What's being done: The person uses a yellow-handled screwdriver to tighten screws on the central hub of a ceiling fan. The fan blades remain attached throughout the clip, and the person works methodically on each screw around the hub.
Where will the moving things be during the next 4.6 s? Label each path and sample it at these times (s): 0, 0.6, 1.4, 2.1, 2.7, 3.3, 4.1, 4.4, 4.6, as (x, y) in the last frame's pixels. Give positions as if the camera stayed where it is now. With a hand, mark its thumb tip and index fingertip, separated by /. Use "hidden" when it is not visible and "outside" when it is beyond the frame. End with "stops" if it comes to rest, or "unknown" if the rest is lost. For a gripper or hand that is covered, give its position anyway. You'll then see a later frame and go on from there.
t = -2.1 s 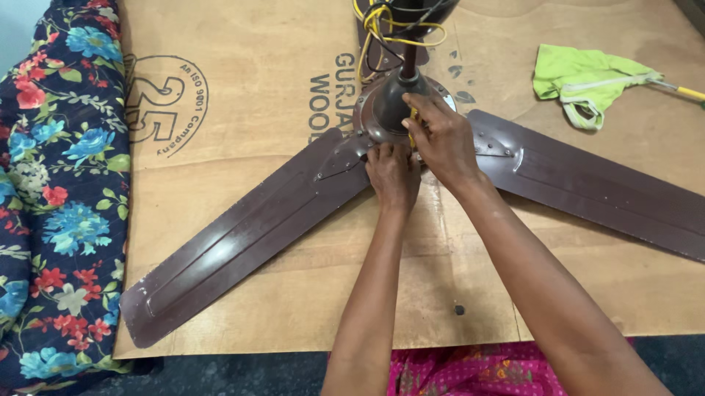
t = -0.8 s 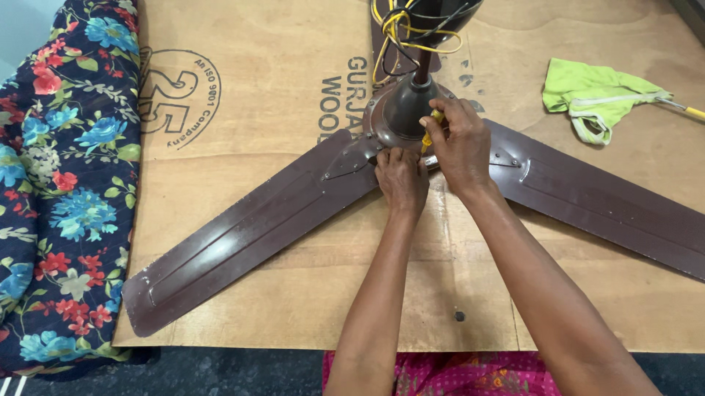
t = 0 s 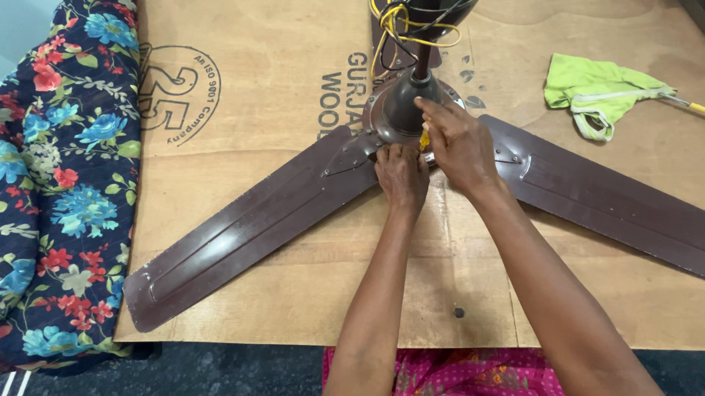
left hand: (420, 157)/(414, 153) (421, 157)/(415, 153) (420, 154)/(414, 148) (420, 155)/(413, 148) (420, 157)/(411, 149) (422, 153)/(413, 146) (420, 157)/(404, 136) stops

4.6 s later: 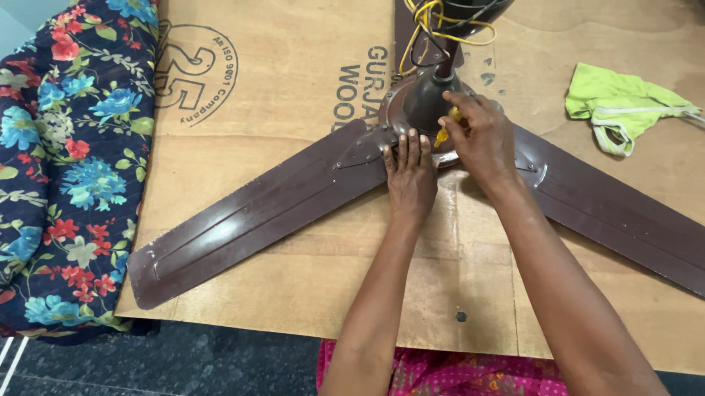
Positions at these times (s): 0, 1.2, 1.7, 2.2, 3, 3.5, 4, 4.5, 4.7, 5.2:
yellow-handled screwdriver: (446, 130) (444, 129) (433, 132) (432, 131) (431, 131) (432, 131) (434, 128) (431, 131) (438, 129) (437, 130)
left hand: (438, 160)/(422, 136) (434, 163)/(421, 136) (434, 161)/(421, 138) (434, 159)/(409, 132) (431, 156)/(405, 128) stops
right hand: (446, 120)/(448, 94) (437, 122)/(446, 96) (429, 127)/(428, 109) (422, 127)/(431, 112) (424, 128)/(427, 98) (427, 124)/(426, 100) (425, 122)/(429, 104) (440, 124)/(430, 86) (436, 117)/(434, 92) (437, 122)/(437, 85)

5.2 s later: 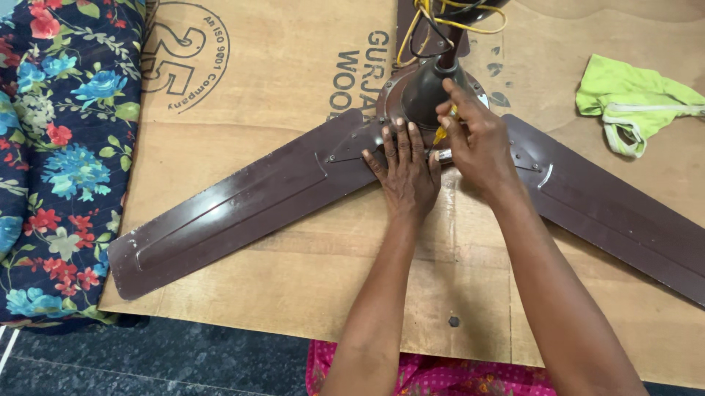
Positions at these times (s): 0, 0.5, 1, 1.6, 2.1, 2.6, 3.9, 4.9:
right hand: (444, 118)/(446, 78) (444, 126)/(437, 86) (440, 124)/(439, 91) (437, 120)/(446, 99) (429, 118)/(445, 100) (443, 114)/(448, 80) (437, 106)/(432, 85) (448, 113)/(440, 91)

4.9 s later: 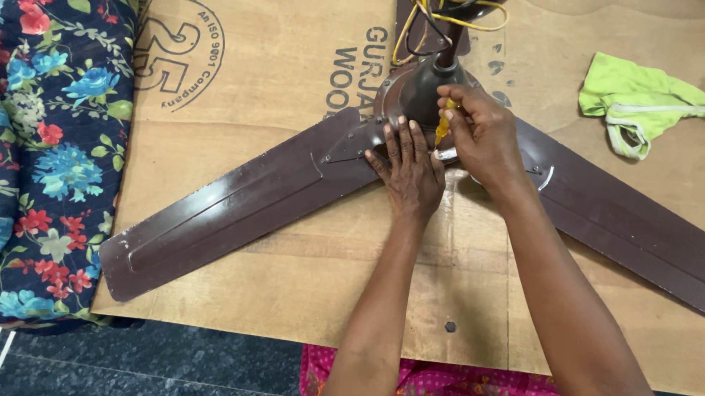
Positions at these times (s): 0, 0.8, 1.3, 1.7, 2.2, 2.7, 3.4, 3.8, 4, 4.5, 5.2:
right hand: (451, 110)/(443, 87) (451, 110)/(445, 85) (432, 114)/(434, 96) (431, 119)/(438, 100) (456, 121)/(443, 82) (445, 113)/(446, 82) (446, 114)/(436, 80) (444, 111)/(442, 88) (441, 115)/(430, 83) (433, 117)/(427, 90) (422, 114)/(420, 94)

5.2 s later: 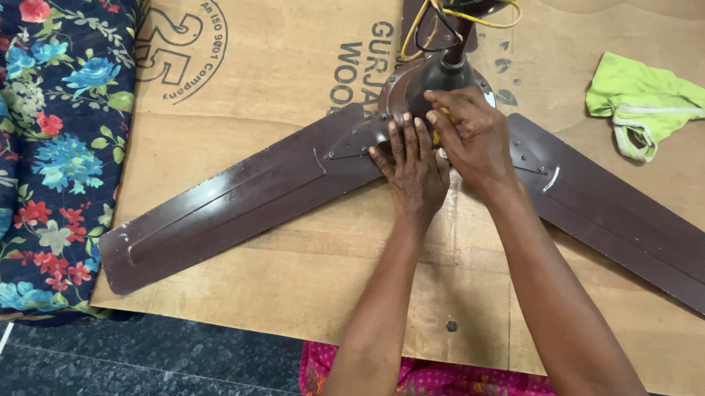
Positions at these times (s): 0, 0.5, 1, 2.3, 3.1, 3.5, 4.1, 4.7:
right hand: (431, 114)/(429, 93) (441, 111)/(446, 96) (450, 111)/(444, 85) (443, 117)/(435, 92) (443, 117)/(443, 98) (449, 119)/(444, 87) (434, 122)/(430, 87) (432, 127)/(436, 85)

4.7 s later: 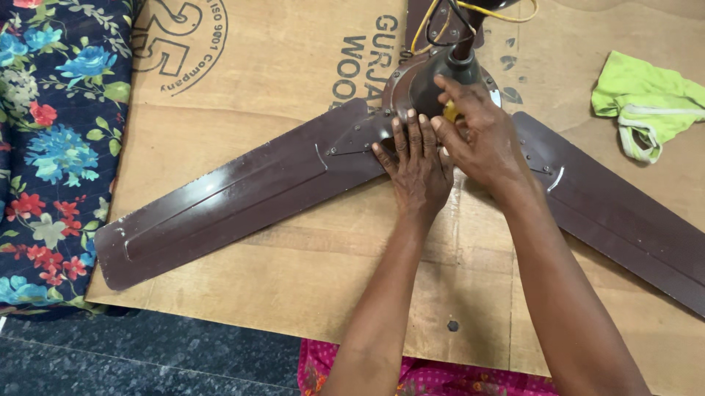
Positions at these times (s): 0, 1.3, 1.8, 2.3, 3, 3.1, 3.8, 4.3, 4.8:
right hand: (436, 122)/(441, 79) (458, 117)/(445, 82) (441, 107)/(447, 91) (451, 101)/(449, 77) (441, 108)/(447, 82) (439, 113)/(445, 88) (446, 105)/(454, 101) (460, 112)/(459, 73) (434, 116)/(454, 102)

